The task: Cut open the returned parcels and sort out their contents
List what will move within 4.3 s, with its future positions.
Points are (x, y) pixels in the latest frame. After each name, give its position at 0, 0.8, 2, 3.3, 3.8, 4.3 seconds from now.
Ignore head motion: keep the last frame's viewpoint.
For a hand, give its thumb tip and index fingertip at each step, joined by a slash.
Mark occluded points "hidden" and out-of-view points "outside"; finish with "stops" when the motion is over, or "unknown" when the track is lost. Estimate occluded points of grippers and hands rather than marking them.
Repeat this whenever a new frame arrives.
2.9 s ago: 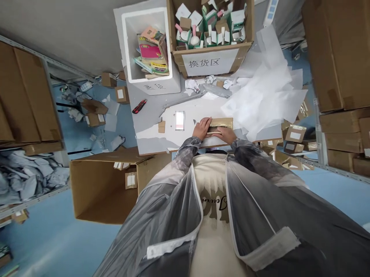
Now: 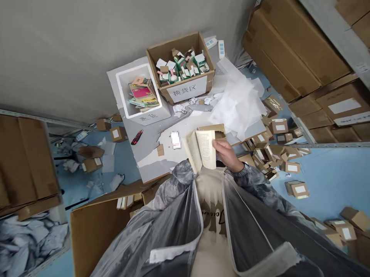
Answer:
small taped cardboard box: (213, 132) (213, 132) (213, 132) (225, 119) (318, 105) hidden
orange paperback book: (201, 149) (212, 127) (180, 135) (140, 91) stops
right hand: (212, 141)/(206, 152) (243, 100)/(219, 108) (150, 134)/(151, 140) (254, 114)/(248, 119) outside (305, 114)/(295, 112)

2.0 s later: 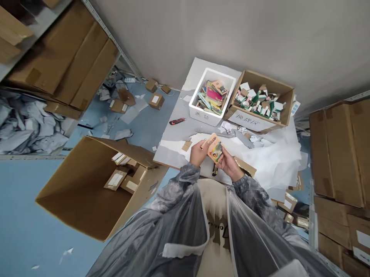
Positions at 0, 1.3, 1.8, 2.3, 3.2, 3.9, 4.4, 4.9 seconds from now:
small taped cardboard box: (245, 167) (265, 168) (360, 228) hidden hidden hidden hidden hidden
orange paperback book: (214, 148) (212, 94) stops
long cardboard parcel with white label: hidden hidden hidden hidden (97, 187) (127, 176) (135, 173) (113, 172)
left hand: (213, 139)/(212, 143) (306, 177)/(294, 163) outside (327, 200)/(318, 192) (102, 174)/(106, 175) (129, 171)/(126, 171) (133, 172)/(129, 172) (101, 169)/(103, 172)
right hand: (222, 145)/(216, 149) (320, 200)/(307, 198) outside (360, 235)/(346, 222) (116, 170)/(124, 168) unknown

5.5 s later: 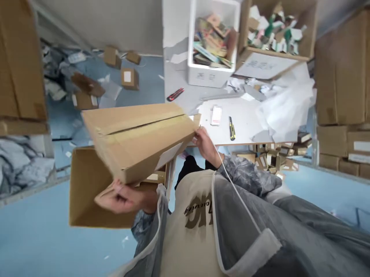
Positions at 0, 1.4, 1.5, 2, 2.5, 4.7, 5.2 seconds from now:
long cardboard parcel with white label: (142, 140) (293, 122) (295, 122) (303, 125) (295, 126) (286, 119) (298, 108)
yellow and black utility knife: (232, 129) (229, 126) (226, 125) (272, 121) (259, 124) (232, 122) (232, 121)
left hand: (121, 184)/(128, 190) (260, 128)/(256, 128) (262, 123)/(258, 125) (303, 126)/(303, 122) (289, 129)/(288, 126) (267, 117)/(260, 123) (276, 110)/(265, 117)
right hand: (195, 130)/(196, 132) (307, 126)/(301, 127) (308, 126)/(301, 127) (310, 129)/(303, 130) (303, 130)/(299, 131) (309, 120)/(292, 122) (307, 119)/(298, 116)

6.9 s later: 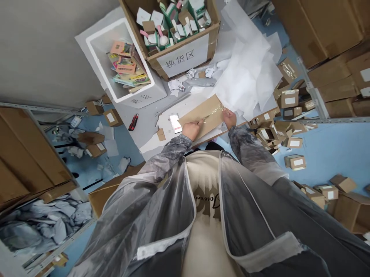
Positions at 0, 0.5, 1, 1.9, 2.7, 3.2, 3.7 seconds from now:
long cardboard parcel with white label: (203, 118) (201, 120) (198, 122) (194, 123) (193, 122) (188, 117) (188, 116)
yellow and black utility knife: (201, 122) (166, 143) (165, 143) (170, 148) (162, 143) (163, 139) (160, 135)
left hand: (195, 127)/(200, 121) (166, 149)/(170, 140) (170, 143)/(170, 137) (176, 149)/(174, 141) (168, 144)/(165, 138) (168, 140)/(165, 135) (166, 137)/(162, 131)

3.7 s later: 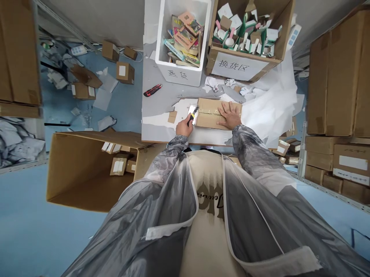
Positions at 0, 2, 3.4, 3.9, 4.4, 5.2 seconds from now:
long cardboard parcel with white label: (219, 115) hidden (238, 119) (234, 117) (236, 122) (234, 125)
yellow and black utility knife: (192, 116) (184, 102) (206, 116) stops
left hand: (191, 121)/(189, 114) (190, 111)/(185, 102) (230, 112)/(222, 110) (227, 104)/(217, 103) (231, 111)/(221, 108) (244, 120)/(251, 113)

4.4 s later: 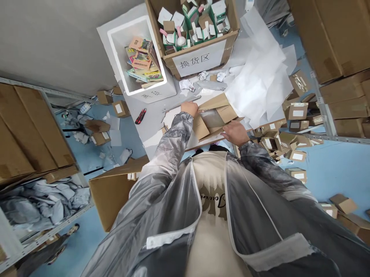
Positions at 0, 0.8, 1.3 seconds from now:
white foam wrapping sheet: (212, 119) (221, 115) (226, 114)
left hand: (203, 110)/(195, 110) (220, 113)/(226, 102) unknown
right hand: (219, 133)/(223, 134) (211, 124)/(215, 126) (233, 106)/(233, 107)

